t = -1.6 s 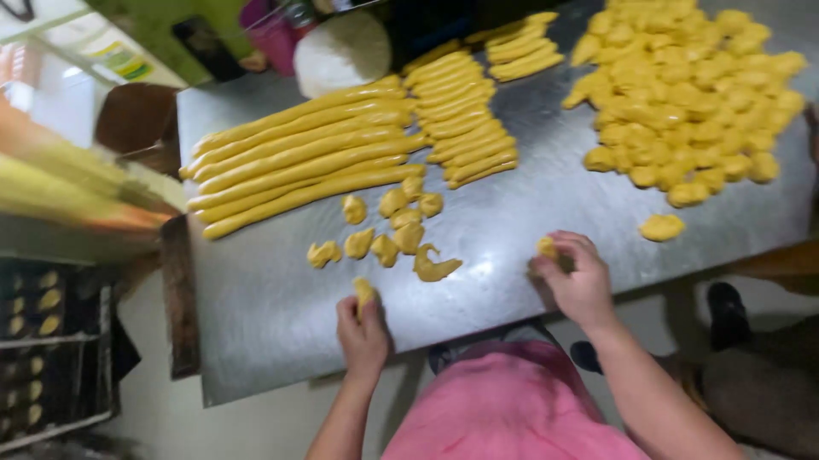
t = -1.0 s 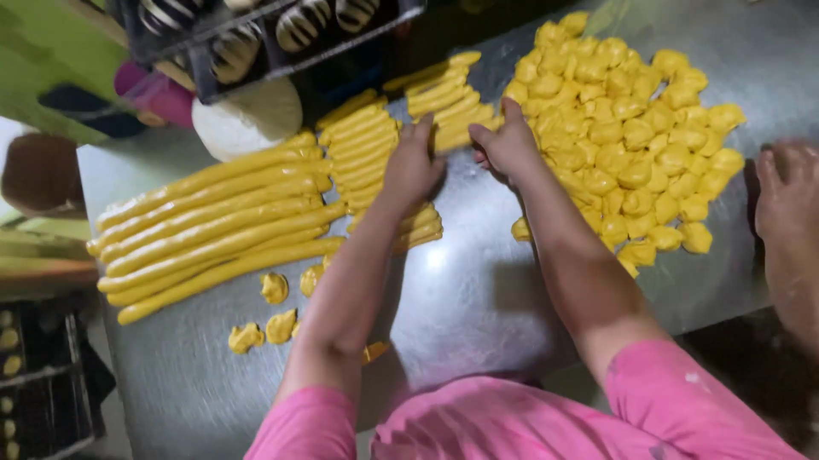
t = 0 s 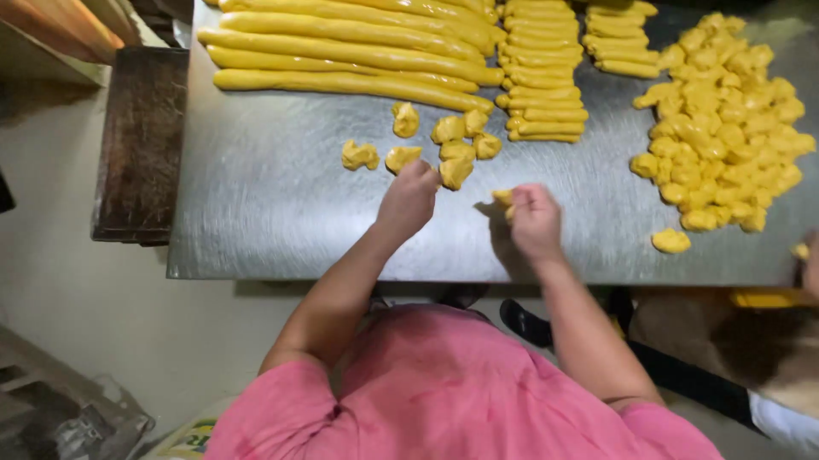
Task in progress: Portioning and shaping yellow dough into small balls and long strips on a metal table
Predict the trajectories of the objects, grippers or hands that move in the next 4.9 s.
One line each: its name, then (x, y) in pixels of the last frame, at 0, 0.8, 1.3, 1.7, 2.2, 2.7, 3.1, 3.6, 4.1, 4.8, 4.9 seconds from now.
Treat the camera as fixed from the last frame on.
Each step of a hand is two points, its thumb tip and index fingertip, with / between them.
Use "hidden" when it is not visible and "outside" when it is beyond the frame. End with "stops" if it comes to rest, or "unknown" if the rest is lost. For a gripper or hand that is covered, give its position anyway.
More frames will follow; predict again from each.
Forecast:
small yellow dough piece: (429, 179) (396, 224) (377, 250) (376, 253) (375, 258) (374, 262) (367, 234) (572, 206) (635, 80) (614, 88) (614, 88)
small yellow dough piece: (505, 201) (539, 229) (560, 247) (561, 254) (561, 264) (565, 258) (596, 227) (583, 214) (637, 92) (622, 98) (622, 98)
small yellow dough piece: (454, 172) (454, 172) (454, 172) (454, 172) (454, 172) (454, 172) (454, 172) (454, 172) (454, 172) (460, 180) (440, 191)
small yellow dough piece: (486, 146) (486, 146) (486, 146) (486, 146) (486, 146) (486, 146) (486, 146) (486, 146) (486, 146) (496, 157) (545, 165)
left hand: (435, 191)/(438, 185) (428, 201)/(396, 211) (414, 194)/(386, 208) (434, 213)/(400, 231) (417, 225)/(392, 187) (410, 267)/(407, 236) (409, 231)/(390, 195) (580, 204)/(586, 185) (623, 101)/(636, 76) (475, 174)/(478, 164) (454, 187)/(457, 177)
right hand: (517, 194)/(513, 199) (550, 231)/(566, 195) (541, 208)/(552, 224) (536, 224)/(552, 238) (558, 265)/(571, 231) (556, 256)/(569, 230) (545, 209)/(568, 185) (575, 211)/(587, 190) (672, 65)/(674, 58) (511, 155)/(507, 140) (558, 164)/(562, 150)

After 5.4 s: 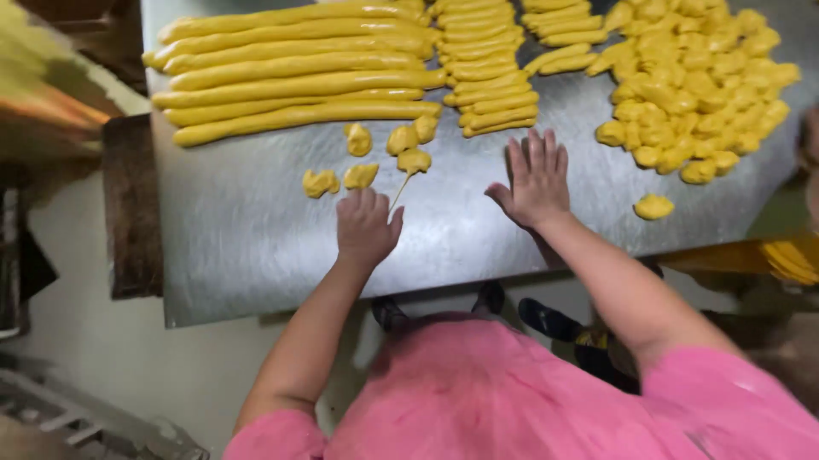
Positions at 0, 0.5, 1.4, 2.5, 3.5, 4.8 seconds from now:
small yellow dough piece: hidden hidden (388, 236) (543, 164) (564, 88) (564, 88)
small yellow dough piece: hidden hidden (536, 222) (553, 174) (566, 100) (566, 100)
small yellow dough piece: (413, 161) (413, 161) (413, 161) (413, 161) (413, 161) (444, 186)
small yellow dough piece: hidden (616, 69) (616, 69) (616, 69) (648, 39) (574, 203)
left hand: (405, 218)/(380, 218) (405, 196)/(385, 221) (394, 197)/(356, 167) (579, 177)/(561, 152) (584, 150)/(571, 132) (450, 187)/(450, 178)
right hand: (487, 197)/(506, 159) (498, 197)/(526, 206) (529, 198)/(537, 158) (618, 206)/(593, 190) (652, 50)/(650, 47) (575, 197)/(577, 195)

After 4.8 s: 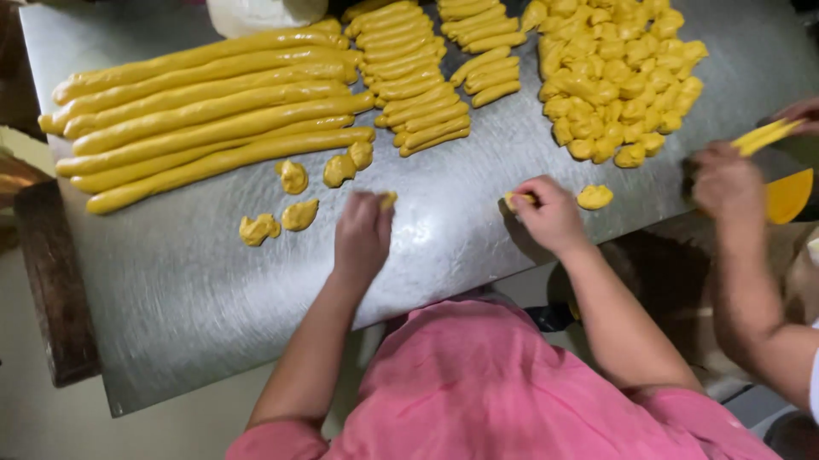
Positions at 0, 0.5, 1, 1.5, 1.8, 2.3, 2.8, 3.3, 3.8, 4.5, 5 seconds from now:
small yellow dough piece: (480, 61) (480, 61) (480, 61) (480, 61) (480, 61) (480, 61) (480, 61) (480, 61) (498, 47) (493, 48) (490, 57)
small yellow dough piece: (386, 201) (385, 224) (383, 245) (410, 265) (427, 279) (399, 244) (513, 204) (508, 105) (500, 106) stops
small yellow dough piece: (517, 201) hidden hidden hidden (531, 250) (513, 207) (531, 204) (521, 112) (513, 110) stops
left hand: (389, 204)/(387, 195) (439, 208)/(410, 216) (396, 193)/(374, 220) (411, 197)/(388, 208) (452, 287)/(433, 259) (440, 245)/(417, 221) (546, 235)/(529, 179) (522, 129)/(521, 91) (496, 42)/(479, 36) (465, 48)/(463, 39) (470, 50)/(472, 41)
right hand: (517, 194)/(519, 191) (475, 194)/(489, 149) (479, 207)/(498, 203) (483, 184)/(497, 164) (525, 261)/(518, 229) (498, 218)/(507, 187) (544, 190)/(540, 190) (546, 39)/(544, 31) (518, 15)/(528, 14) (523, 17)/(523, 11) (510, 31)/(508, 19)

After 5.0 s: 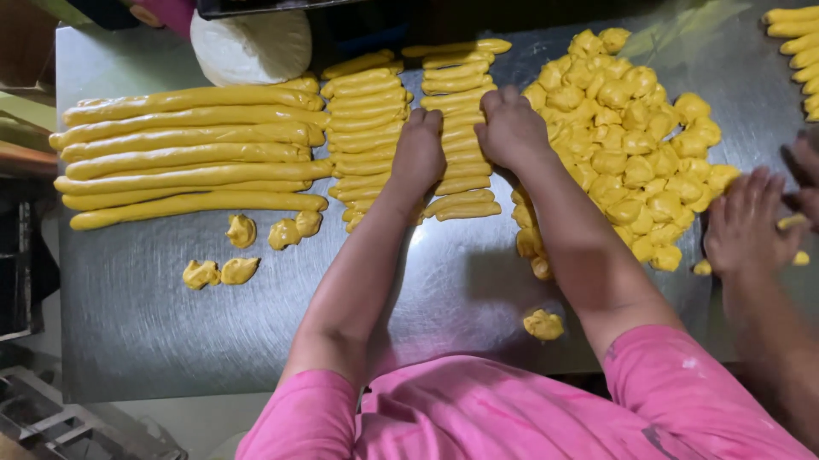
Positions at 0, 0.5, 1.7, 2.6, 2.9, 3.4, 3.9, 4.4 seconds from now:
small yellow dough piece: (283, 234) (271, 239) (295, 345) hidden hidden (278, 370) (276, 337) (337, 412)
small yellow dough piece: (308, 222) (299, 223) hidden hidden hidden (409, 359) (401, 312) (368, 378)
left hand: (433, 139)/(439, 127) (314, 240)/(304, 222) (322, 307)/(303, 308) (310, 338)/(284, 305) (302, 363)/(290, 333) (315, 378)/(297, 341) (322, 343)/(295, 313) (337, 394)/(353, 396)
right hand: (477, 128)/(484, 111) (432, 151)/(434, 128) (323, 328)/(372, 295) (343, 351)/(372, 307) (390, 373)/(395, 340) (379, 381)/(382, 347) (357, 343)/(375, 306) (347, 396)/(366, 368)

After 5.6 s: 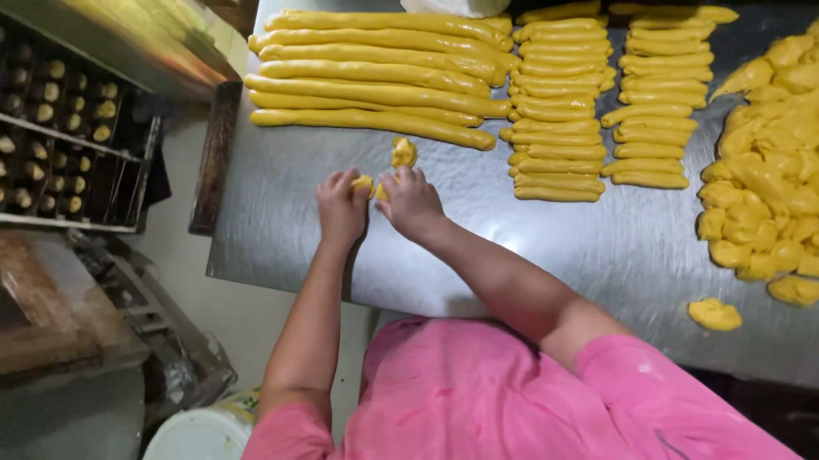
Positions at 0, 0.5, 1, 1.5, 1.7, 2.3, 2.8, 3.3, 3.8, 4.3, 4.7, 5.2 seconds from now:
small yellow dough piece: (360, 184) (312, 239) (312, 230) (324, 240) (329, 263) (322, 227) (357, 242) (335, 265) (526, 287) (663, 183) (633, 190) (633, 190)
small yellow dough piece: (384, 192) (440, 262) (441, 244) (440, 250) (440, 253) (437, 222) (445, 264) (450, 270) (543, 282) (654, 195) (636, 197) (636, 197)
small yellow dough lump: (403, 153) (403, 153) (403, 153) (403, 153) (403, 153) (403, 153) (403, 153) (403, 153) (403, 153) (403, 153) (407, 150) (336, 220)
oval yellow dough lump: (714, 314) (714, 314) (714, 314) (714, 314) (714, 314) (714, 314) (714, 314) (714, 314) (714, 314) (714, 314) (661, 286) (449, 235)
left hand: (364, 189)/(355, 172) (318, 234)/(309, 227) (341, 187)/(322, 185) (343, 198)/(327, 215) (353, 218)/(333, 225) (356, 194)/(326, 158) (367, 200)/(333, 162) (337, 269)/(330, 259) (538, 322)/(554, 262) (618, 211)/(638, 182) (429, 165)/(430, 143) (339, 239)/(319, 211)
right hand: (380, 206)/(387, 177) (429, 238)/(445, 210) (391, 195)/(420, 201) (398, 216)/(433, 228) (403, 209)/(431, 209) (421, 187)/(436, 147) (409, 256)/(424, 226) (420, 282)/(432, 278) (546, 275)/(554, 265) (681, 234)/(719, 212) (657, 292)/(669, 274) (622, 219)/(639, 213)

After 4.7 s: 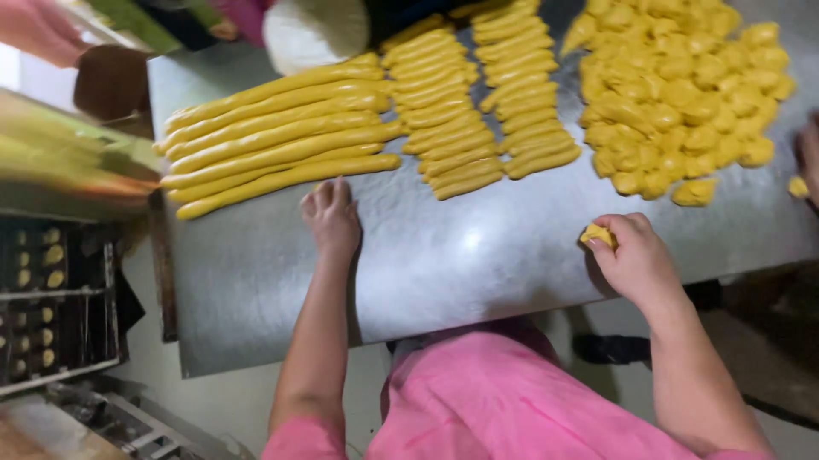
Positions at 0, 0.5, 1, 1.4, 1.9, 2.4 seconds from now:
small yellow dough lump: (329, 195) (286, 284) (288, 284) (288, 286) (299, 283) hidden
oval yellow dough lump: (596, 235) (394, 259) (394, 259) (394, 259) (406, 261) hidden
left hand: (350, 202)/(342, 183) (290, 303)/(261, 284) (294, 296)/(271, 281) (299, 289)/(277, 276) (306, 291)/(289, 276) (318, 263)/(295, 270)
right hand: (591, 242)/(596, 223) (537, 189)/(551, 177) (562, 160)/(568, 166) (560, 154)/(579, 137) (395, 270)/(395, 259) (360, 282)/(375, 226)

